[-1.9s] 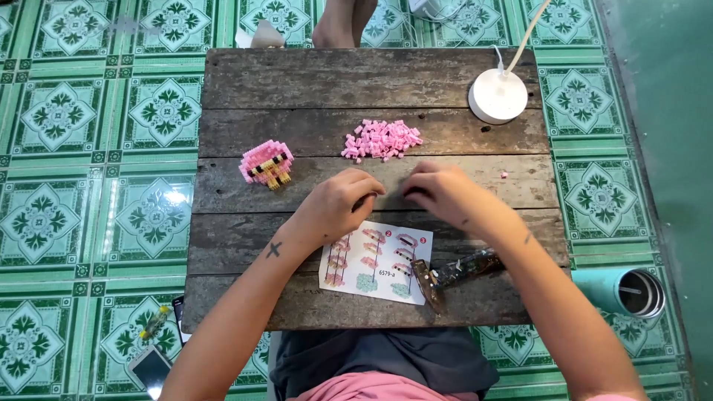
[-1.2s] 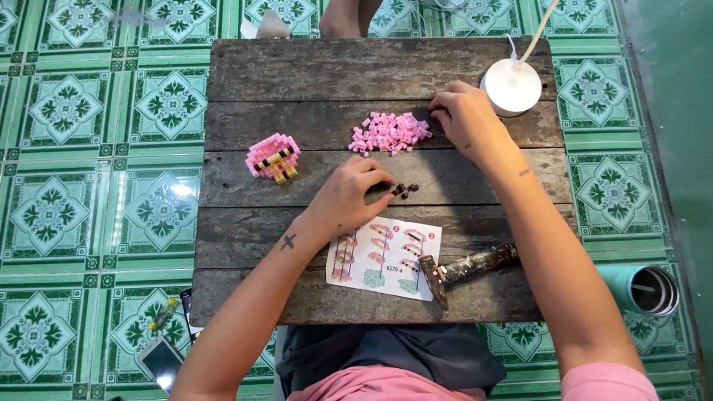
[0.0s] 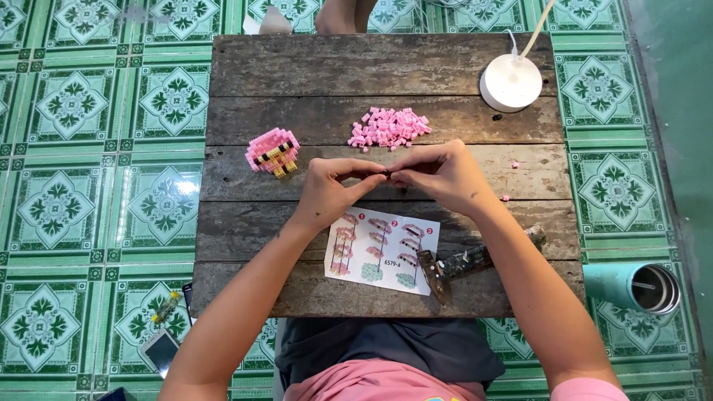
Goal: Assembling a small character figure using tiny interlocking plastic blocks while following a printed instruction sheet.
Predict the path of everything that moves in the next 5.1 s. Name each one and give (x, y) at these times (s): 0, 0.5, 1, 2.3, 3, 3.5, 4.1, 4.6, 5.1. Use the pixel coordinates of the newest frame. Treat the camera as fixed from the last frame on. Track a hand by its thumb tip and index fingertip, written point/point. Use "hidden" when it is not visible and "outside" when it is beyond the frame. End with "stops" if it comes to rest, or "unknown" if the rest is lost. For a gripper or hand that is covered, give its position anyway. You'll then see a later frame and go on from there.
right hand: (393, 176)/(385, 173) (396, 179)/(387, 172) (396, 179)/(388, 172) (397, 176)/(397, 168) (404, 164)/(394, 163) (395, 169)/(390, 166) (392, 170)/(390, 173) stops

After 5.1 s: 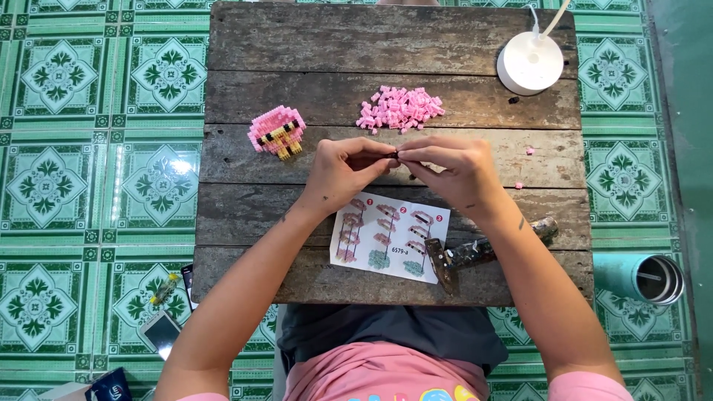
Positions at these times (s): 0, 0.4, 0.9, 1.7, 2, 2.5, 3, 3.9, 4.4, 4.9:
left hand: (394, 163)/(396, 148) (391, 162)/(399, 150) (382, 167)/(385, 162) (385, 166)/(389, 161) (384, 167)/(388, 163) stops
right hand: (404, 157)/(398, 159) (405, 164)/(400, 161) (401, 169)/(401, 164) (420, 167)/(418, 158) (418, 170)/(418, 161) (412, 168)/(412, 163) (406, 171)/(409, 165) (403, 165)/(407, 169) (407, 169)/(411, 166) (407, 170)/(410, 166)

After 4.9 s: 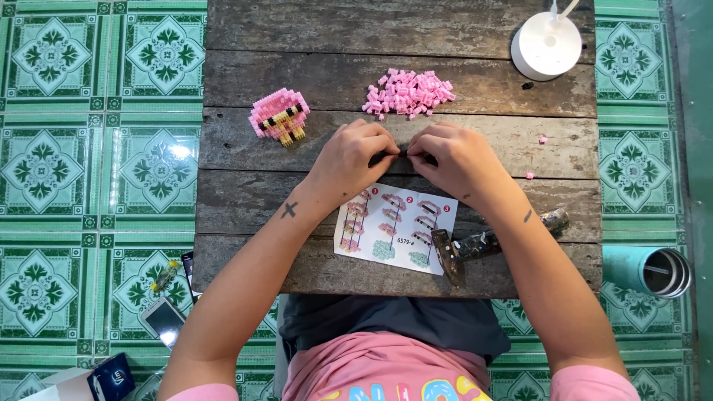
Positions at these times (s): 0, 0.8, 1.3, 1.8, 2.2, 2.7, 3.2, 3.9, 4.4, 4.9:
right hand: (415, 159)/(418, 156) (440, 154)/(433, 146) (421, 159)/(418, 152) (420, 157)/(420, 155) (418, 159)/(417, 155) (417, 159)/(420, 154) (416, 159)/(418, 156) (415, 158)/(415, 157) (432, 163)/(431, 154) (431, 151)/(429, 141)

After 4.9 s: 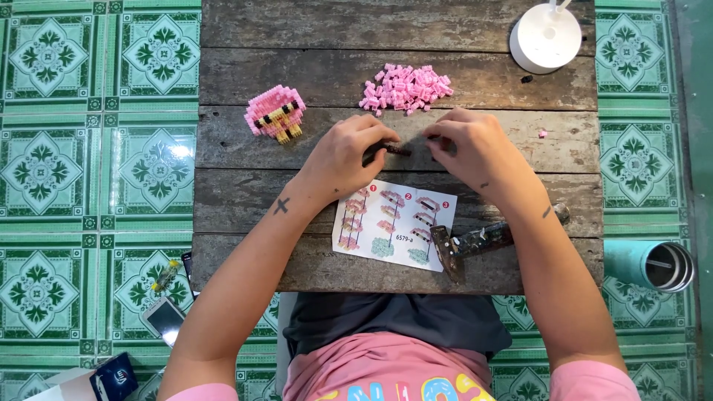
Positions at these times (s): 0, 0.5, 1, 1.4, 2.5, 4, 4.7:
right hand: (429, 146)/(427, 136) (424, 147)/(423, 142) (420, 154)/(419, 149) (419, 154)/(419, 149) (416, 151)/(420, 152) (421, 154)/(423, 149) (425, 157)/(427, 152)

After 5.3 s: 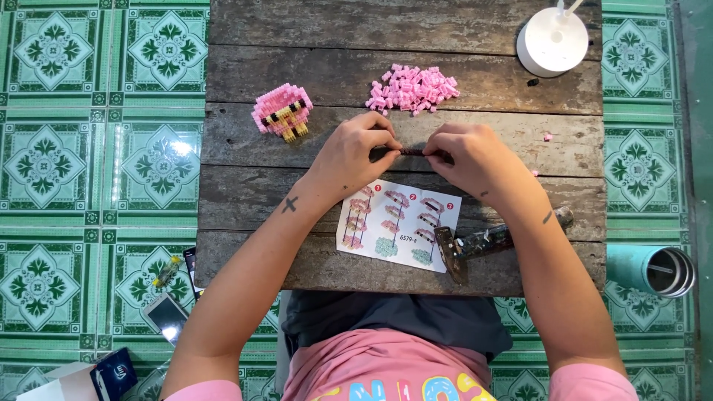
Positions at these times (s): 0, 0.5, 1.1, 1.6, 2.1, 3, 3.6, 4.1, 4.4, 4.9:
dark brown block strip: (412, 151) (410, 152) (410, 152) (409, 151) (410, 152) (417, 156) (382, 214) (380, 225) stops
left hand: (394, 152)/(394, 151) (394, 152)/(394, 152) (395, 152)/(395, 152) (394, 152)/(394, 152) (394, 152)/(394, 152) (399, 156)/(401, 149) (382, 148)/(394, 150) (365, 112)/(374, 98) (379, 111)/(380, 103) (383, 100)/(388, 90)
right hand: (433, 160)/(432, 155) (432, 158)/(432, 153) (431, 160)/(432, 154) (431, 160)/(431, 158) (429, 159)/(431, 153) (421, 163)/(428, 158) (384, 219)/(384, 211) (373, 228)/(376, 218) (394, 153)/(396, 143) (399, 112)/(400, 102)

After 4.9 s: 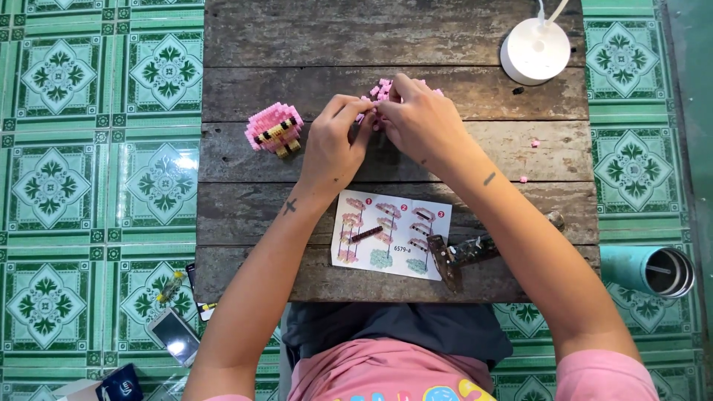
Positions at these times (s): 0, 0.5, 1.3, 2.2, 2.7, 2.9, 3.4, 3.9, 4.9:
small pink block: (371, 107) (399, 127) stops
left hand: (372, 115)/(377, 105) (391, 131)/(397, 123) (400, 133)/(402, 124) stops
right hand: (390, 125)/(391, 115) (416, 132)/(410, 127) (411, 134)/(410, 122) (409, 132)/(410, 119) stops

